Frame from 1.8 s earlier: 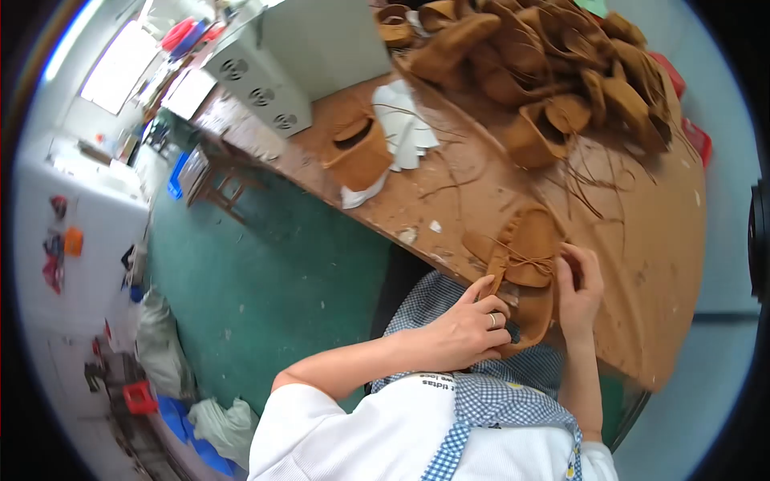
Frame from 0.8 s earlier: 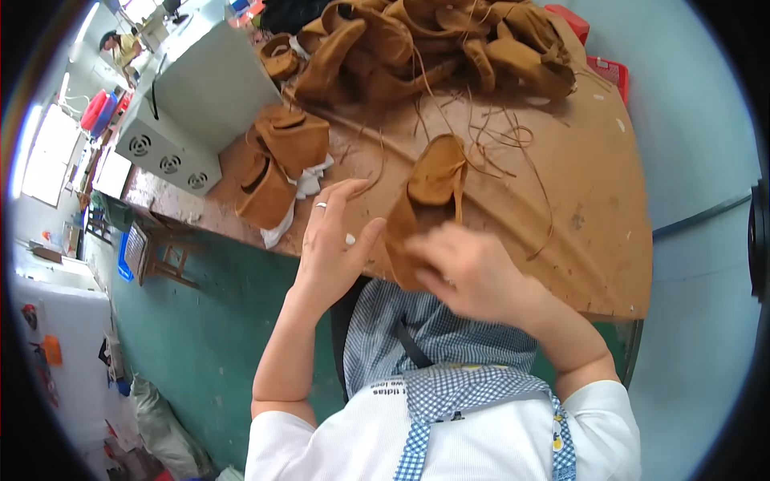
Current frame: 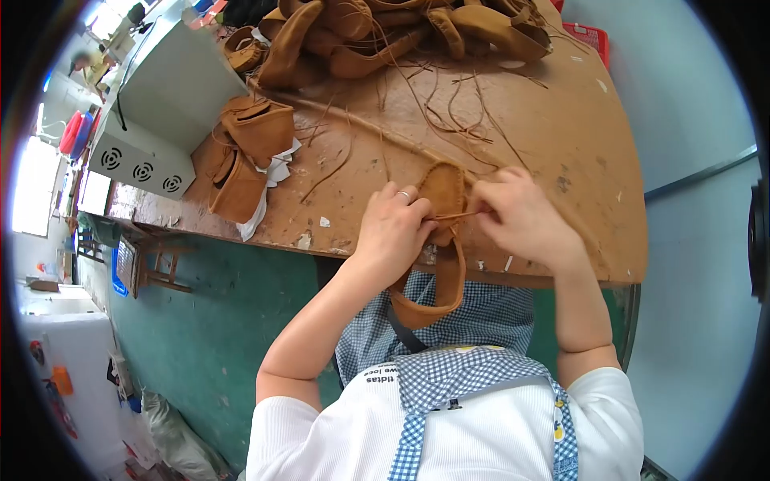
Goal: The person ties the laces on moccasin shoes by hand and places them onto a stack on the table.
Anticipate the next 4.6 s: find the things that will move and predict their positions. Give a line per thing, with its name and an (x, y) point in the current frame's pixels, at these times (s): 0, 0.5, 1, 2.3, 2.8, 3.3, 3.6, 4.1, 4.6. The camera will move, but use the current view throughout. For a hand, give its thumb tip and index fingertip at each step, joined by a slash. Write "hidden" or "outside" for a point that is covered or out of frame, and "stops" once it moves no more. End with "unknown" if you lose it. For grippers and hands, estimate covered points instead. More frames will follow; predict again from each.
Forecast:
brown suede moccasin: (436, 242) (437, 244) (436, 250) (438, 249) (430, 242) (426, 243) (424, 243) (422, 244) (411, 244)
left hand: (431, 224)/(427, 217) (434, 232)/(432, 226) (430, 234)/(423, 227) (409, 223)/(413, 215) (403, 223)/(408, 215) (394, 249)/(401, 239) (394, 243)/(391, 232) (396, 233)/(390, 227) (389, 226)/(379, 223)
right hand: (486, 214)/(485, 207) (481, 208)/(481, 194) (431, 224)/(428, 211) (425, 222)/(431, 217) (416, 202)/(411, 182) (422, 194)/(423, 190) (423, 193)/(419, 185) (424, 196)/(421, 188) (548, 228)/(543, 219)

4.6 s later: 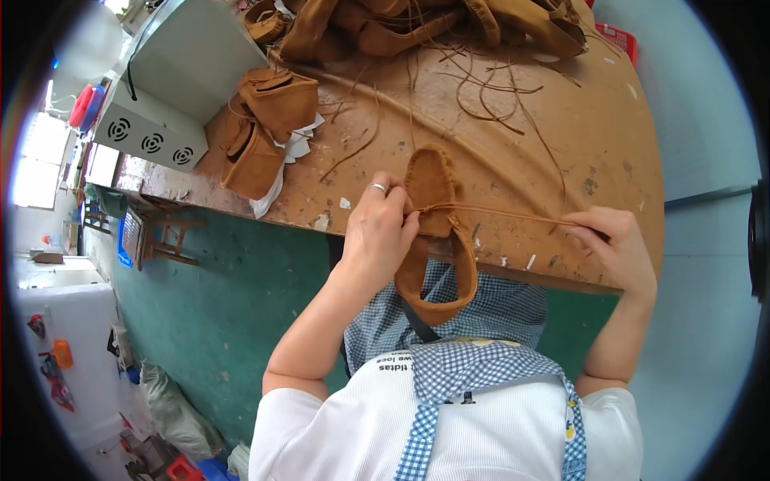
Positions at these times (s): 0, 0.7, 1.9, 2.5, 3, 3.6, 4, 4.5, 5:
left hand: (414, 213)/(404, 209) (405, 216)/(398, 212) (408, 212)/(405, 200) (419, 213)/(421, 206) (416, 214)/(417, 207) (416, 214)/(417, 205) (403, 194)/(398, 189) (268, 197)/(261, 201) (419, 219)/(414, 210)
right hand: (577, 232)/(573, 222) (720, 230)/(720, 209) (580, 141)/(570, 129) (457, 216)/(455, 208) (443, 214)/(444, 209) (447, 223)/(447, 214) (444, 216)/(443, 209) (445, 211)/(445, 206) (455, 214)/(451, 197)

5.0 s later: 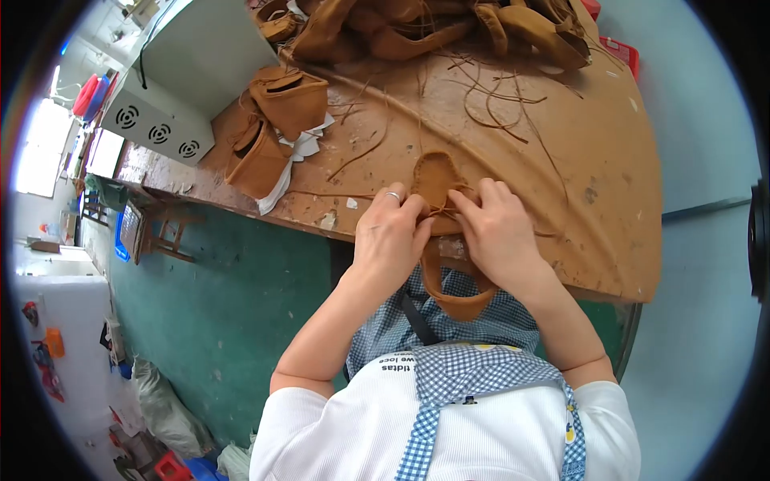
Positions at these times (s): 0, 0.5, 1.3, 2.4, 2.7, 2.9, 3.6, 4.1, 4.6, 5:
left hand: (426, 221)/(421, 212) (427, 219)/(415, 217) (422, 224)/(411, 222) (416, 220)/(393, 196) (417, 222)/(393, 196) (417, 222)/(394, 194) (410, 209)/(403, 214) (398, 203)/(396, 214) (398, 205)/(394, 212) (470, 316)/(479, 290)
right hand: (460, 217)/(457, 200) (436, 201)/(445, 194) (440, 191)/(453, 191) (456, 222)/(463, 215) (460, 222)/(468, 217) (462, 221)/(470, 216) (461, 222)/(461, 207) (461, 221)/(459, 205) (462, 218)/(463, 204) (474, 200)/(476, 182)

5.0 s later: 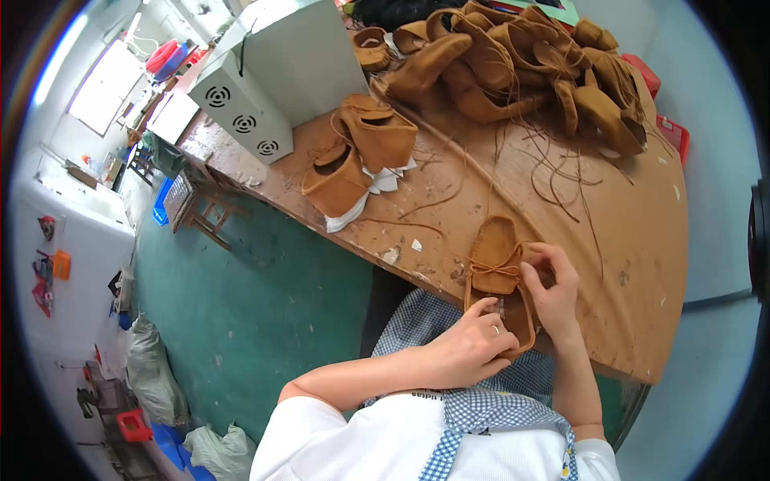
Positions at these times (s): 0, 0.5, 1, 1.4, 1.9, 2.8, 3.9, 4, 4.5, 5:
brown suede moccasin: (499, 286) (302, 123) (302, 151) stops
brown suede moccasin: (426, 65) (426, 65) (426, 65) (436, 55) (544, 160) (509, 276) (513, 295) (513, 295) (510, 293) (506, 289)
left hand: (499, 367)/(513, 346) (298, 158)/(300, 146) (385, 115)/(380, 93) (434, 77)/(411, 65) (533, 156)/(535, 169) (503, 272)/(492, 253) (511, 282)/(516, 273) (512, 284)/(517, 274) (514, 266)/(507, 259) (506, 263)/(510, 254)
right hand: (525, 267)/(530, 251) (537, 266)/(543, 248) (532, 269)/(535, 255) (537, 262)/(539, 255) (549, 259)/(550, 252) (595, 247)/(600, 235) (528, 264)/(529, 262) (530, 266)/(529, 263) (531, 285)/(527, 273) (522, 267)/(525, 266)

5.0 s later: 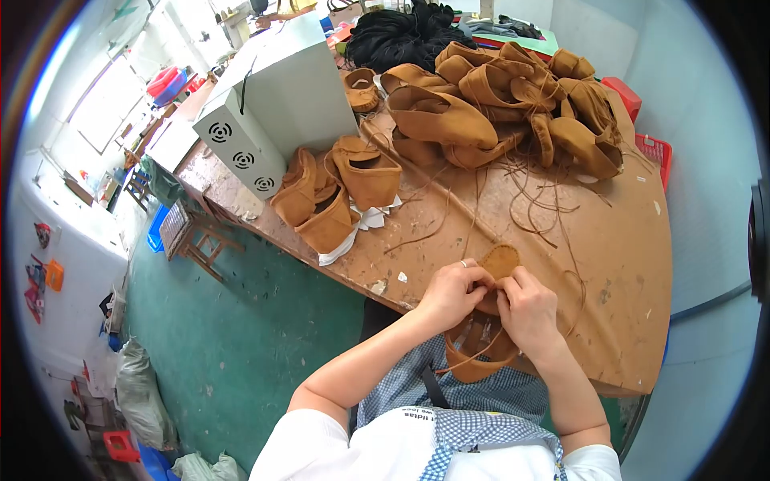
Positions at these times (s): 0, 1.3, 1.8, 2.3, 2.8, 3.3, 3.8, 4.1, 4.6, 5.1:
left hand: (486, 290)/(490, 281) (467, 302)/(474, 296) (473, 300)/(474, 295) (470, 300)/(463, 293) (465, 304)/(459, 297) (460, 303)/(456, 297) (457, 305)/(454, 299) (466, 304)/(457, 298) (481, 238)/(483, 260) (471, 296)/(472, 282)
right hand: (501, 292)/(504, 291) (506, 277)/(508, 271) (517, 262)/(519, 259) (564, 319)/(566, 317) (498, 314)/(500, 307) (596, 291)/(597, 289) (682, 333)/(688, 340) (502, 293)/(500, 286) (504, 302)/(502, 292) (501, 312)/(499, 301)

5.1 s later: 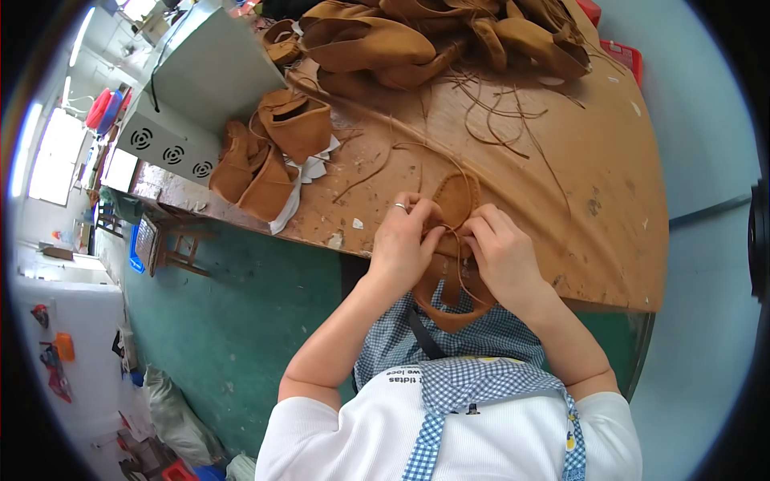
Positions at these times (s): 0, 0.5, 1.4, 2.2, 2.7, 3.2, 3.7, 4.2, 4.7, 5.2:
left hand: (437, 230)/(433, 214) (428, 230)/(425, 221) (425, 235)/(431, 229) (399, 202)/(397, 197) (305, 177)/(300, 173) (429, 242)/(419, 235) (427, 237)/(413, 237) (422, 241)/(410, 241) (421, 247)/(411, 240) (426, 235)/(410, 223)
right hand: (473, 242)/(468, 231) (461, 238)/(462, 233) (458, 236)/(454, 227) (451, 233)/(451, 225) (451, 232)/(453, 226) (438, 223)/(447, 213) (437, 220)/(452, 218) (440, 212)/(453, 211) (452, 233)/(467, 224) (453, 238)/(460, 229)

